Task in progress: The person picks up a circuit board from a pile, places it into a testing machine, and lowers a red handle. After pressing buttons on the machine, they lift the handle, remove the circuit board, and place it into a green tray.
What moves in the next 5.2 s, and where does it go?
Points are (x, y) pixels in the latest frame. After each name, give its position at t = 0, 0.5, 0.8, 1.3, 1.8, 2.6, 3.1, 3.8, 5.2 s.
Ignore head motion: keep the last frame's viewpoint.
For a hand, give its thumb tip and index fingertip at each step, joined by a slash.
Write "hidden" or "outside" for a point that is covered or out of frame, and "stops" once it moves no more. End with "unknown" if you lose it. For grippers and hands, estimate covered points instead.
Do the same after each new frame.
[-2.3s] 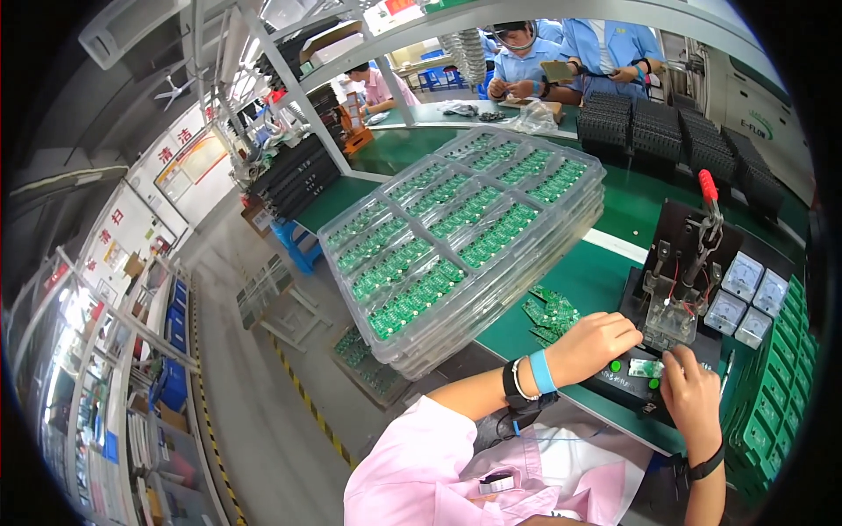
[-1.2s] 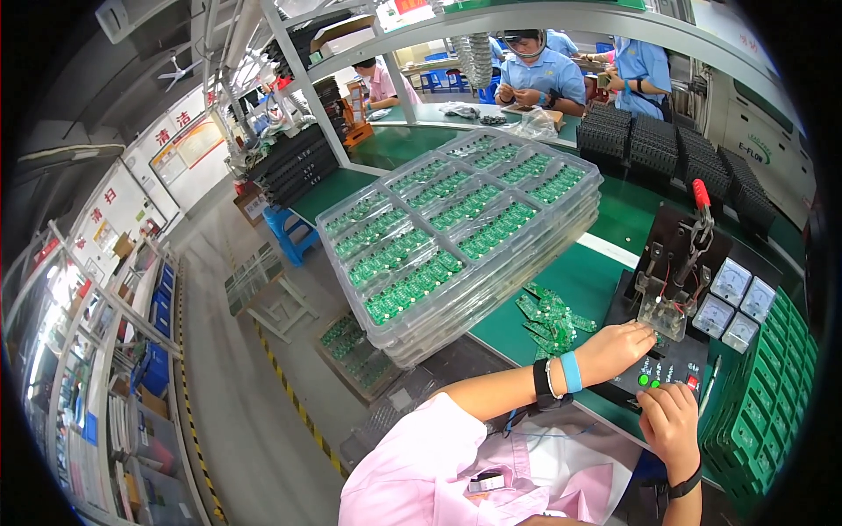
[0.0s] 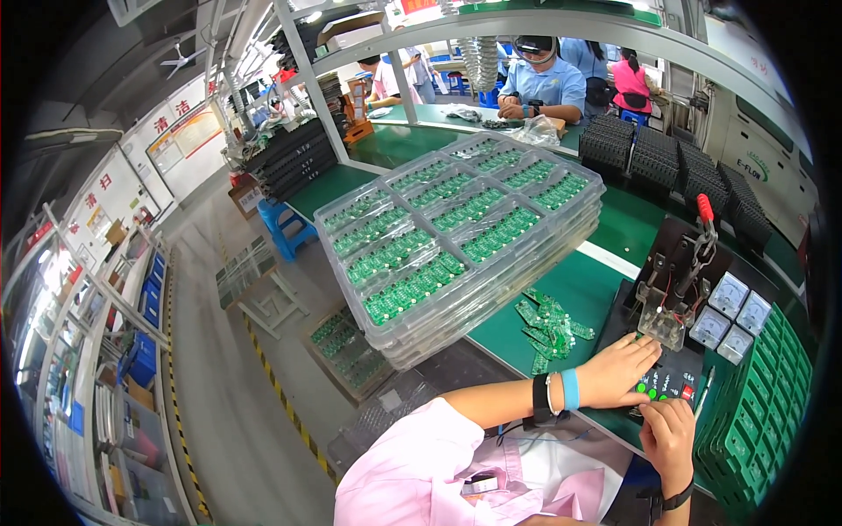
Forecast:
red clamp handle: (705, 208) (702, 206) (695, 303) stops
left hand: (643, 395)/(658, 355) (718, 278)/(712, 205) (677, 360)/(708, 307) (587, 366)/(608, 336) (590, 367)/(620, 326) (591, 374)/(619, 334) (594, 367)/(621, 328) (592, 374)/(626, 323) (570, 335)/(573, 333)
right hand: (650, 424)/(647, 408) (660, 446)/(658, 432) (680, 455)/(682, 440) unknown

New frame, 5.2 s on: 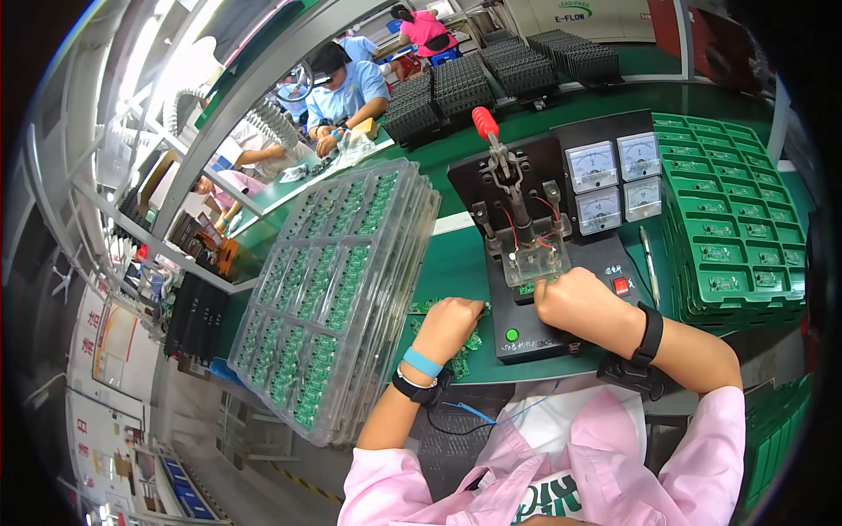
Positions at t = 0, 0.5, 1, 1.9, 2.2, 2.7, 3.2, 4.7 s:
red clamp handle: (485, 124) (485, 124) (485, 124) (485, 124) (493, 106) (486, 124) stops
small green circuit board: (533, 288) (698, 264) (791, 244) hidden hidden hidden hidden hidden
small green circuit board: (483, 309) (485, 295) (468, 287) (545, 282) (550, 284) (539, 283) stops
left hand: (476, 315)/(478, 309) (475, 307)/(474, 302) (461, 298)/(465, 284) (562, 317)/(553, 279) (567, 330)/(558, 293) (511, 323)/(504, 292) (512, 331)/(500, 276) (422, 316)/(423, 298)
right hand: (553, 303)/(553, 294) (583, 299)/(586, 294) (789, 242)/(793, 235) (587, 225)/(569, 173) (480, 130)/(474, 86) (584, 345)/(577, 309) (570, 376)/(570, 337) (543, 216)/(529, 181)

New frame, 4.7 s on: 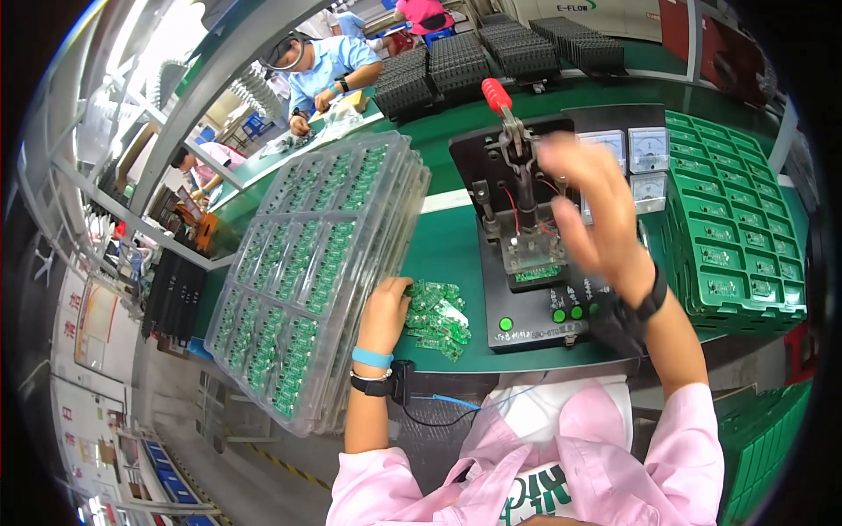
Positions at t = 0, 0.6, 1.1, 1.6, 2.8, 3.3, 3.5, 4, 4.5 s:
small green circuit board: (410, 288) (454, 290) (486, 286) (512, 285) (541, 270) (537, 273) (535, 274) stops
left hand: (407, 298)/(408, 279) (435, 294)/(443, 281) (461, 302)/(477, 284) (485, 299)/(500, 284) (583, 337)/(553, 268) (581, 333)/(550, 276) (578, 331)/(548, 275) (560, 334)/(544, 284) (515, 476)/(405, 481)
right hand: (552, 201)/(540, 162) (542, 289)/(539, 278) (542, 292)/(544, 286) (553, 301)/(556, 298) (759, 157)/(760, 139) (751, 159)/(754, 149) (752, 156)/(753, 146) (752, 157)/(751, 150) (735, 90)/(726, 73)

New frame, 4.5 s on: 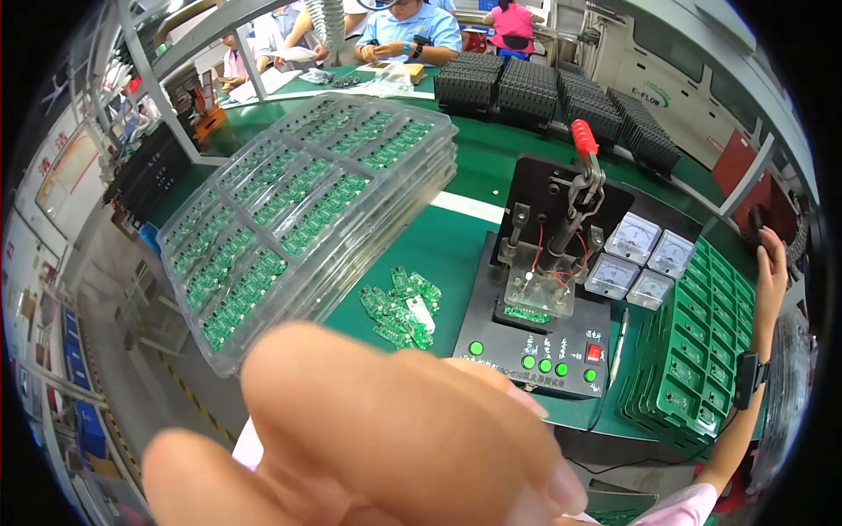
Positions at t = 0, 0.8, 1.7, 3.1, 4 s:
red clamp handle: (583, 138) (611, 146) (603, 145) stops
right hand: (766, 251)/(767, 234) (606, 119)/(591, 124) (594, 120)/(585, 138) (597, 116)/(588, 135) (597, 113)/(588, 134)

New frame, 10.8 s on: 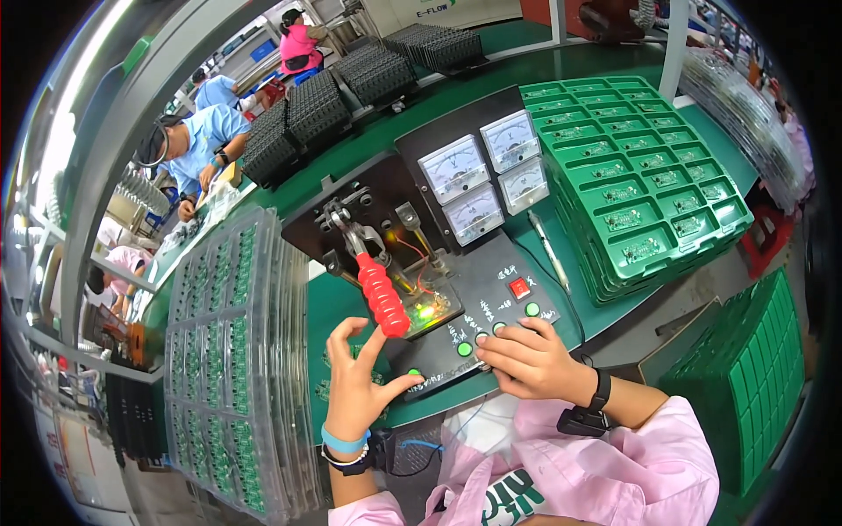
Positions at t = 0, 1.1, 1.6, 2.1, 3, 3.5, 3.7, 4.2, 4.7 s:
red clamp handle: (383, 296) (383, 296) (383, 296) (383, 296) (310, 154) (391, 290) stops
small green circuit board: (426, 314) (426, 314) (594, 263) (704, 220) hidden hidden hidden hidden hidden
small green circuit board: hidden (333, 360) (329, 364) (371, 347) (428, 316) stops
left hand: (416, 374)/(382, 327) (332, 381)/(335, 364) (320, 375)/(321, 358) (350, 365)/(360, 344) (365, 214)/(310, 154) (403, 370)/(387, 336) (403, 376)/(391, 343) (415, 375)/(400, 317) (351, 368)/(344, 348)
right hand: (502, 365)/(481, 352) (459, 335)/(450, 334) (428, 341)/(430, 336) (692, 225)/(694, 213) (576, 320)/(558, 312) (509, 365)/(494, 343) (506, 368)/(492, 354) (495, 363)/(479, 348) (330, 108)/(344, 60)

